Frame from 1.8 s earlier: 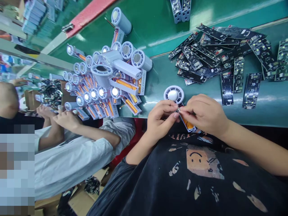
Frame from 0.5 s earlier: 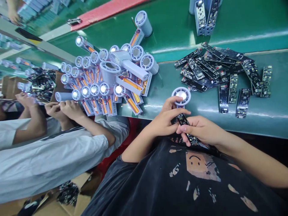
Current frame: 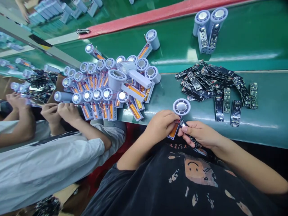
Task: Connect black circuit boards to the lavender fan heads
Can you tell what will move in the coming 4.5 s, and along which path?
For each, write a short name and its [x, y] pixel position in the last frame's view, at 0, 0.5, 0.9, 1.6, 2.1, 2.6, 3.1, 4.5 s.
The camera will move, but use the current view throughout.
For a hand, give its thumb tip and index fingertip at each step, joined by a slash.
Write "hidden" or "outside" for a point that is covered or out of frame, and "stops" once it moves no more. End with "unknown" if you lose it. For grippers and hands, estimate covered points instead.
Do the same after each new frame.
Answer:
black circuit board: [190, 134] [191, 130] [192, 129] [191, 130] [192, 123] [195, 122] [193, 125] [194, 131]
left hand: [176, 120]/[181, 120] [177, 118]/[179, 118] [177, 119]/[178, 119] [178, 117]/[178, 118] [179, 118]/[185, 102] [177, 111]/[183, 103] [178, 118]/[183, 98] [180, 124]/[181, 125]
right hand: [181, 127]/[179, 136] [182, 124]/[181, 133] [180, 125]/[182, 131] [177, 122]/[181, 129] [186, 126]/[184, 115] [191, 124]/[188, 115] [191, 127]/[186, 120] [195, 133]/[185, 130]

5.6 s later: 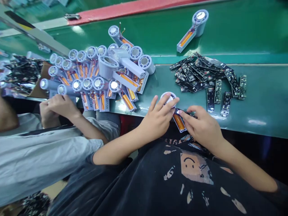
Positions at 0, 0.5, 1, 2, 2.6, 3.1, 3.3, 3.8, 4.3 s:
black circuit board: [187, 114] [185, 116] [186, 114] [186, 116] [184, 116] [184, 115] [184, 115] [183, 117] [182, 121]
left hand: [167, 115]/[180, 108] [170, 110]/[177, 97] [170, 111]/[176, 95] [172, 114]/[180, 105] [172, 114]/[178, 110] [176, 117]/[180, 110] [176, 115]/[179, 110] [176, 116]/[179, 110] [178, 119]/[181, 113]
right hand: [185, 117]/[180, 112] [184, 120]/[179, 113] [186, 118]/[181, 113] [189, 120]/[182, 117] [185, 120]/[178, 116] [183, 119]/[178, 116] [183, 120]/[178, 117] [189, 122]/[188, 116] [183, 126]/[184, 123]

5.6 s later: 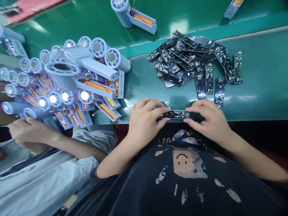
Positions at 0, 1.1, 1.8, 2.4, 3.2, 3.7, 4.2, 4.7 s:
lavender handheld fan with orange battery: [165, 115] [156, 115] [159, 117] stops
black circuit board: [175, 114] [180, 117] [170, 116] stops
left hand: [168, 116]/[169, 110] [177, 118]/[178, 116] [160, 119]/[162, 101] [153, 117]/[158, 101] [154, 118]/[158, 101] [154, 118]/[158, 100] [155, 117]/[160, 102] [162, 119]/[164, 113]
right hand: [186, 117]/[185, 111] [189, 119]/[189, 108] [184, 121]/[182, 116] [178, 122]/[178, 117] [179, 121]/[178, 117] [179, 122]/[174, 117] [178, 121]/[174, 116] [179, 125]/[174, 116]

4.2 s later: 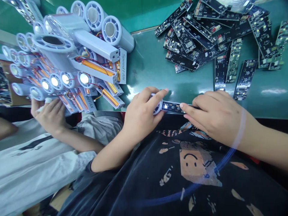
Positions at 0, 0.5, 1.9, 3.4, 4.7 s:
lavender handheld fan with orange battery: [166, 107] [165, 106] [151, 98] [178, 100] [175, 95]
black circuit board: [176, 108] [177, 108] [179, 105] [187, 115] [190, 116]
left hand: [160, 107]/[167, 91] [168, 109]/[171, 103] [183, 114]/[186, 98] unknown
right hand: [187, 113]/[183, 107] [188, 117]/[182, 107] [194, 114]/[192, 98] unknown

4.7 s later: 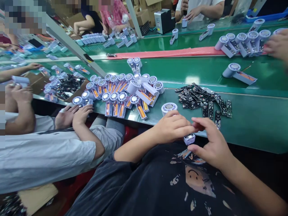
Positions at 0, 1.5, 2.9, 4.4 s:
lavender handheld fan with orange battery: [179, 123] [267, 106] stops
black circuit board: [189, 136] [264, 113] stops
lavender handheld fan with orange battery: hidden outside [238, 67] [177, 114]
lavender handheld fan with orange battery: [238, 73] [238, 73] [226, 71] [172, 100]
left hand: [191, 134]/[194, 130] [172, 122]/[174, 117] [174, 121]/[176, 117] [177, 123]/[188, 121]
right hand: [185, 146]/[189, 121] outside [228, 80]/[240, 70] [213, 118]/[207, 112]

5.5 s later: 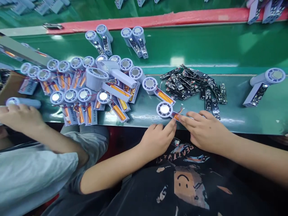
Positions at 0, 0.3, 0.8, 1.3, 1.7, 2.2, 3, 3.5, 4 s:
lavender handheld fan with orange battery: [171, 113] [172, 113] [172, 114] [172, 115] [172, 118] [173, 118] [167, 120] stops
black circuit board: hidden hidden [176, 139] [166, 130] [170, 124] [168, 125] [154, 123] [149, 124] [158, 123]
left hand: [169, 134]/[176, 125] [173, 133]/[177, 124] [168, 133]/[174, 126] [162, 132]/[170, 126] [168, 124]/[173, 118] [171, 126]/[172, 126] [163, 122]/[163, 124] [159, 123]/[160, 121] [163, 122]/[163, 126]
right hand: [190, 132]/[178, 124] [193, 129]/[177, 122] [197, 131]/[184, 124] [177, 120]/[174, 118] [178, 126]/[173, 128] [177, 133]/[172, 132] [166, 122]/[163, 121] stops

